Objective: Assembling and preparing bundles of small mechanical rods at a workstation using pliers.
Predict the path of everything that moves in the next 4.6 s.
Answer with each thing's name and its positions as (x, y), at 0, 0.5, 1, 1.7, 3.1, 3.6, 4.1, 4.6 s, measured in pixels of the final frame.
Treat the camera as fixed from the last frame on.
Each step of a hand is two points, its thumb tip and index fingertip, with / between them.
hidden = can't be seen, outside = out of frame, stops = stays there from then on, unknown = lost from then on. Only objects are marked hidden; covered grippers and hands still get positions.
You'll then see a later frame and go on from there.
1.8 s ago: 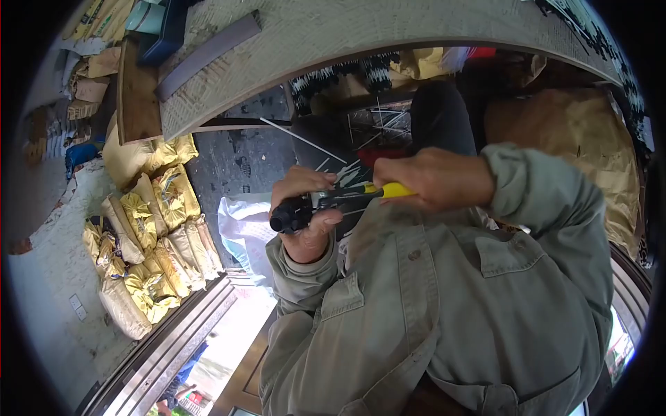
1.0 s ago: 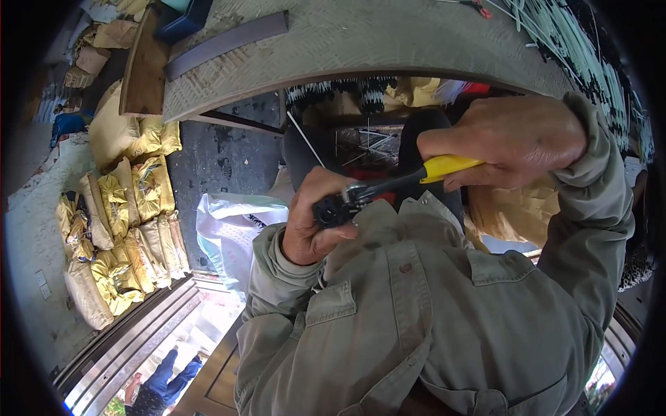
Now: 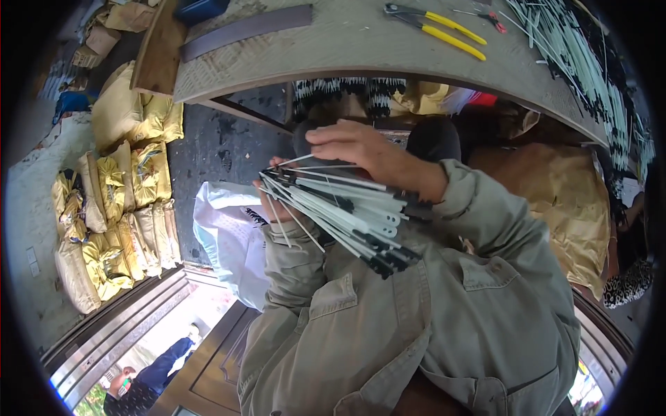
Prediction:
large bundle of white umbrella ribs with black joints: (338, 213) (327, 198) (380, 163) (381, 197) (394, 172) (374, 183) (333, 151) (329, 151)
left hand: (253, 184)/(273, 162) (277, 172)/(303, 156) (368, 190)/(357, 169) (366, 214)/(366, 198) (348, 227)/(347, 219) (290, 291)/(284, 286) (305, 183)/(287, 138) (317, 155)/(314, 132)
right hand: (339, 184)/(316, 158) (343, 210)/(338, 182) (404, 153)/(389, 130) (372, 196)/(369, 192) (405, 132)/(390, 151) (381, 170)/(371, 156) (336, 133)/(331, 134) (320, 144)/(316, 140)

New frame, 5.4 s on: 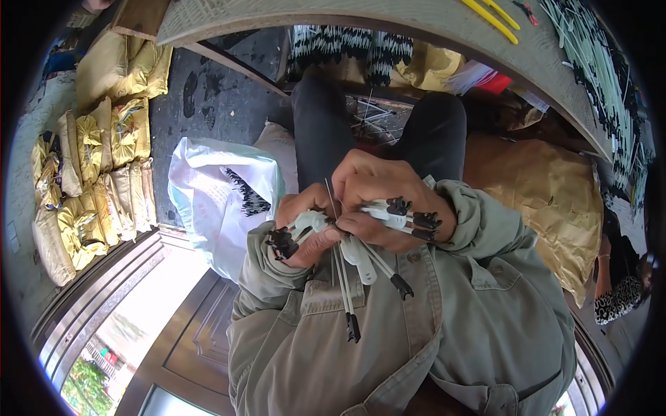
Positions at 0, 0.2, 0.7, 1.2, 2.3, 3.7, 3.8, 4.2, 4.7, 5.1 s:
large bundle of white umbrella ribs with black joints: (349, 231) (345, 231) (344, 228) (334, 216) (326, 166) (334, 156) (329, 167) (314, 165) (306, 154) (361, 179)
left hand: (349, 235)/(330, 218) (337, 228)/(324, 215) (332, 215)/(325, 213) (322, 200)/(321, 204) (310, 147)/(317, 162) (342, 169)/(333, 155) (335, 177)/(329, 156) (318, 182)/(316, 160) (313, 174)/(313, 151) (359, 197)/(368, 170)
right hand: (346, 222)/(360, 213) (345, 221)/(361, 212) (350, 221)/(366, 214) (343, 221)/(351, 210) (351, 175)/(350, 137) (360, 163)/(362, 138) (360, 180)/(356, 148) outside outside (375, 92)/(338, 3)

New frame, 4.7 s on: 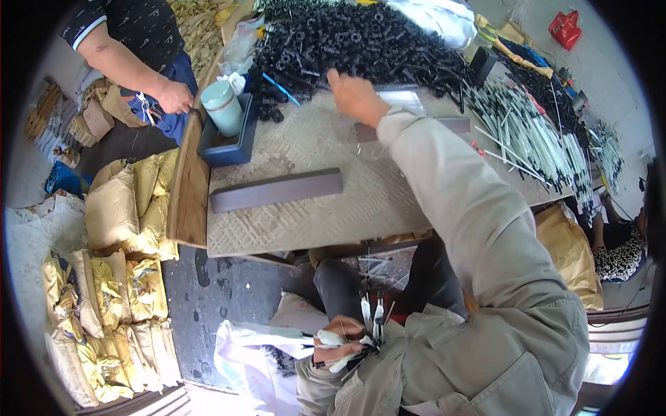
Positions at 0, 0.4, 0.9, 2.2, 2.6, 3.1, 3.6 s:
large bundle of white umbrella ribs with black joints: (354, 335) (396, 341) (412, 353) (410, 355) (407, 357) (412, 360) (418, 369)
black plastic tubular hub: hidden (398, 298) (411, 344) (410, 350) (408, 350) (413, 353) (419, 363)
left hand: (362, 346)/(359, 333) (398, 352)/(399, 334) (405, 359)/(408, 343) (409, 363)/(398, 352) (405, 361)/(394, 348) (410, 367)/(380, 335) (399, 374)/(402, 364)
right hand: (337, 90)/(335, 81) (403, 308)/(374, 264) (427, 343)/(407, 324) (422, 347)/(415, 343) (425, 359)/(412, 343) (426, 362)/(416, 345) (431, 372)/(422, 355)

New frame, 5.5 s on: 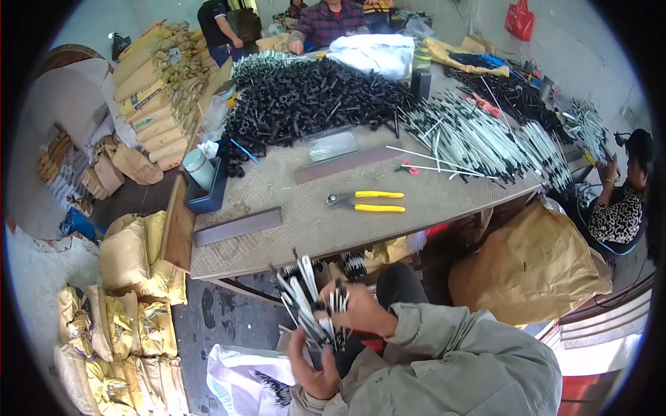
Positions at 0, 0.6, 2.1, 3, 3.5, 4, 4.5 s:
yellow-handled pliers: (364, 202) (364, 202) (364, 202) (357, 198) (367, 318) (358, 333) (370, 347)
large bundle of white umbrella ribs with black joints: (314, 307) (326, 329) (338, 378) (338, 345) (337, 370) (338, 370) (344, 374)
black plastic tubular hub: hidden hidden (334, 377) (338, 349) (332, 369) (333, 369) (339, 372)
left hand: (324, 348)/(294, 335) (332, 345)/(304, 326) (355, 378)/(339, 364) (352, 345)/(347, 337) (348, 363)/(341, 352) (347, 365)/(342, 352) (364, 382)/(349, 349)
right hand: (322, 317)/(325, 301) (334, 340)/(329, 324) (347, 377)/(349, 370) (359, 202)/(367, 191) (383, 307)/(377, 306) (372, 330)/(366, 328) (383, 343)/(401, 357)

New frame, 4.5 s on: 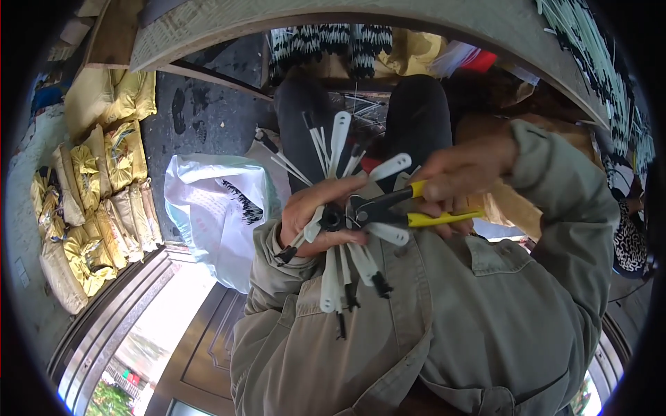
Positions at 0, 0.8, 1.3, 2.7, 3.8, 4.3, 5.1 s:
yellow-handled pliers: (413, 205) (399, 170) (412, 209) (388, 199) (408, 168) (419, 177) outside
large bundle of white umbrella ribs with black joints: (339, 223) (337, 212) (349, 219) (328, 217) (350, 201) (354, 203) outside
black plastic tubular hub: (332, 218) (330, 211) (342, 216) (317, 217) (340, 204) (343, 206) hidden
left hand: (366, 241)/(357, 182) (371, 223)/(356, 173) (372, 242)/(373, 188) (359, 248)/(343, 183) (377, 212)/(352, 170) (380, 231)/(370, 186) outside
right hand: (422, 195)/(432, 223) (414, 164)/(413, 160) (448, 222)/(428, 222) (411, 207)/(404, 192) (425, 177)/(435, 161) (439, 203)/(442, 176) (475, 13)/outside

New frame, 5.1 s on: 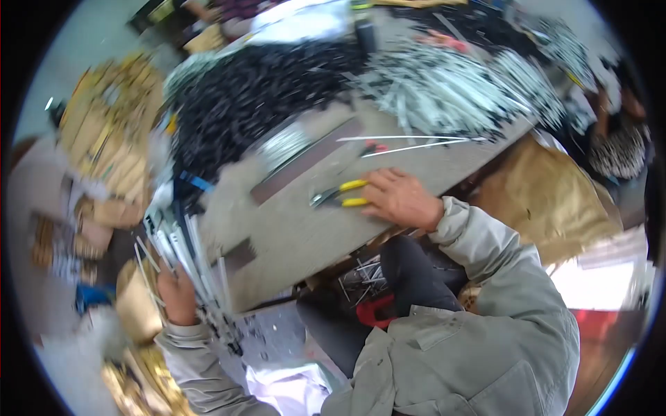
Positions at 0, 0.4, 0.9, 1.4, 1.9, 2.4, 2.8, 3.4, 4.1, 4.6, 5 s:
large bundle of white umbrella ribs with black joints: (189, 276) (207, 242) stops
small bunch of white ribs with black tips: hidden hidden hidden (465, 66) (538, 85) (393, 254) (339, 296) (366, 308) (328, 261) (333, 251) (333, 250)
left hand: (180, 264)/(174, 258) (195, 207)/(185, 201) (276, 245)/(270, 225) (256, 248)/(255, 248) (398, 256)/(391, 234) (371, 244)/(376, 226) (307, 298)/(326, 289) (334, 290)/(347, 280) (293, 257)/(297, 241) (298, 247)/(294, 239) (299, 247)/(294, 240)
right hand: (370, 211)/(372, 189) (478, 159)/(481, 153) (449, 102)/(458, 98) (454, 72)/(459, 73) (541, 103)/(527, 100) (424, 283)/(423, 278) (517, 126)/(517, 134) (506, 142)/(498, 149) (410, 295)/(399, 300) (438, 195)/(441, 190) (451, 152)/(456, 151)

